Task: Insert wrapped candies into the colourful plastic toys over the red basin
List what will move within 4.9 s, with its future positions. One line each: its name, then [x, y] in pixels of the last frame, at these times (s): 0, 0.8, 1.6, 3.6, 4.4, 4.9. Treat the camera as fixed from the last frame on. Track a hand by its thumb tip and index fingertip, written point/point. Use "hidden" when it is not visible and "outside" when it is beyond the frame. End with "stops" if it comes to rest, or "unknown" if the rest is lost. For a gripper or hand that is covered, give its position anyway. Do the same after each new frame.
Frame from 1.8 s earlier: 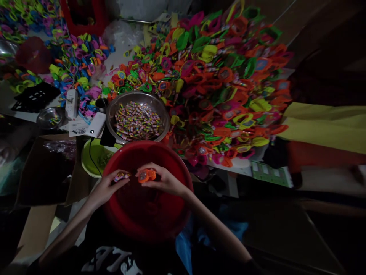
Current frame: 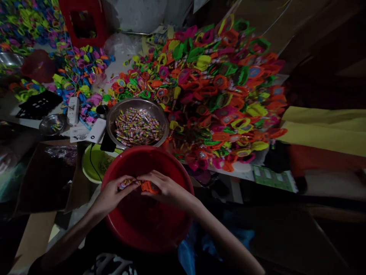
handful of wrapped candies: [127, 183] [129, 193] [126, 196] [116, 187] [119, 186] [119, 184]
orange plastic toy watch: [148, 186] [143, 195] [143, 199] hidden hidden hidden
left hand: [137, 185]/[139, 182] [138, 193]/[139, 196] [135, 197]/[134, 198] [126, 186]/[125, 189] [129, 185]/[127, 188] [128, 184]/[128, 185]
right hand: [142, 196]/[136, 180] [141, 198]/[141, 196] [135, 202]/[139, 200] [280, 63]/[317, 17] unknown

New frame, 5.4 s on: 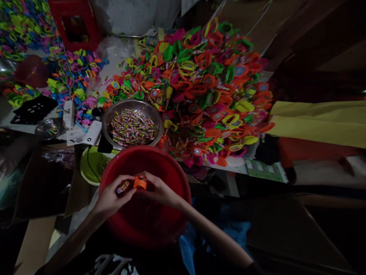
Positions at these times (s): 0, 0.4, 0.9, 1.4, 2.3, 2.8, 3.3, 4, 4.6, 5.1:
handful of wrapped candies: [122, 187] [120, 182] [126, 182] [119, 177] [124, 184] [125, 186] [131, 188] [129, 188] [127, 189] [128, 191]
orange plastic toy watch: [140, 183] [135, 182] [140, 177] [139, 180] [139, 184] [137, 187] [149, 185] [148, 190] [149, 190] [150, 193]
left hand: [133, 190]/[133, 180] [129, 183]/[130, 179] [135, 183]/[132, 184] [124, 177]/[127, 176] [132, 188]/[132, 182] [137, 191]/[134, 186] [137, 189]/[139, 185] [137, 189]/[138, 185] [138, 189]/[140, 187] [140, 191]/[140, 192]
right hand: [137, 193]/[133, 179] [138, 196]/[135, 175] [151, 180]/[147, 176] [150, 195]/[145, 192] [145, 183]/[138, 178] [140, 197]/[133, 180] [150, 189]/[141, 180] [141, 196]/[138, 185] [142, 196]/[139, 188] [142, 199]/[140, 190]

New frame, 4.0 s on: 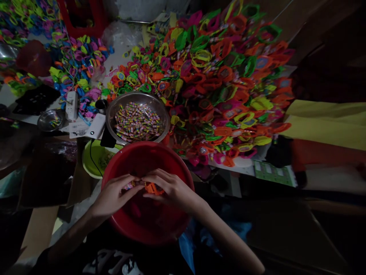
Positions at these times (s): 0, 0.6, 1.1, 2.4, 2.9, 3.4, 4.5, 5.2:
handful of wrapped candies: [132, 185] [130, 186] [131, 188] [127, 152] hidden hidden [138, 182] [140, 186]
pink plastic toy watch: hidden hidden hidden hidden [206, 152] hidden [154, 178] [157, 182]
left hand: [140, 186]/[142, 182] [142, 186]/[143, 184] [143, 188]/[144, 189] [136, 153]/[136, 154] unknown
right hand: [145, 193]/[142, 182] [145, 194]/[143, 185] [146, 197]/[144, 187] [205, 144]/[201, 142] [196, 151]/[193, 138] [172, 180]/[168, 175] [157, 185]/[150, 171] [153, 185]/[152, 178]

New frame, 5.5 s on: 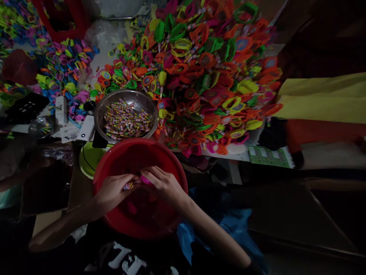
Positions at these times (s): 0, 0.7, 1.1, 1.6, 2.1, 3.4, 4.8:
handful of wrapped candies: [129, 186] [130, 188] [130, 188] [130, 187] [128, 184] [124, 182] [114, 172]
left hand: [138, 185]/[139, 181] [138, 190]/[140, 184] [140, 189]/[141, 184] [139, 187]/[140, 184] [137, 187]/[137, 185] [134, 182]/[134, 179] [120, 172]/[123, 167]
right hand: [141, 184]/[140, 174] [141, 185]/[140, 178] [143, 184]/[146, 181] [144, 183]/[142, 180] [143, 190]/[147, 188] [144, 180]/[144, 176] unknown

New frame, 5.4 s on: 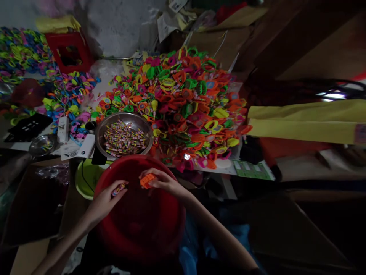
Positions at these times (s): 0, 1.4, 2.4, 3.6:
handful of wrapped candies: [118, 189] [127, 193] [128, 204] [131, 189]
orange plastic toy watch: [147, 180] [145, 190] [142, 200] [142, 194]
left hand: [125, 189]/[128, 183] [133, 194]/[133, 191] [128, 206]/[132, 200] [133, 192]/[134, 188]
right hand: [150, 183]/[145, 179] [142, 195]/[141, 191] [135, 205]/[136, 197] [137, 194]/[139, 194]

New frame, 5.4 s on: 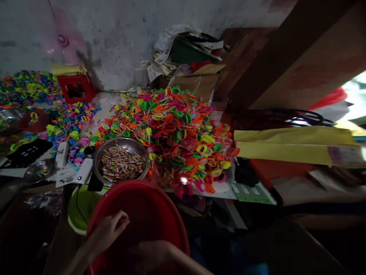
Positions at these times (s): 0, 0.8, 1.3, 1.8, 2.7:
pink plastic toy watch: hidden [143, 204] [140, 206] [144, 212] [140, 214]
left hand: [126, 221]/[128, 220] [129, 221]/[135, 216] [127, 219]/[132, 211] [130, 218]/[131, 214] [132, 218]/[132, 218]
right hand: [134, 266]/[130, 261] [149, 205]/[141, 198] [140, 213]/[139, 205] [139, 214]/[137, 204] [136, 216]/[134, 211]

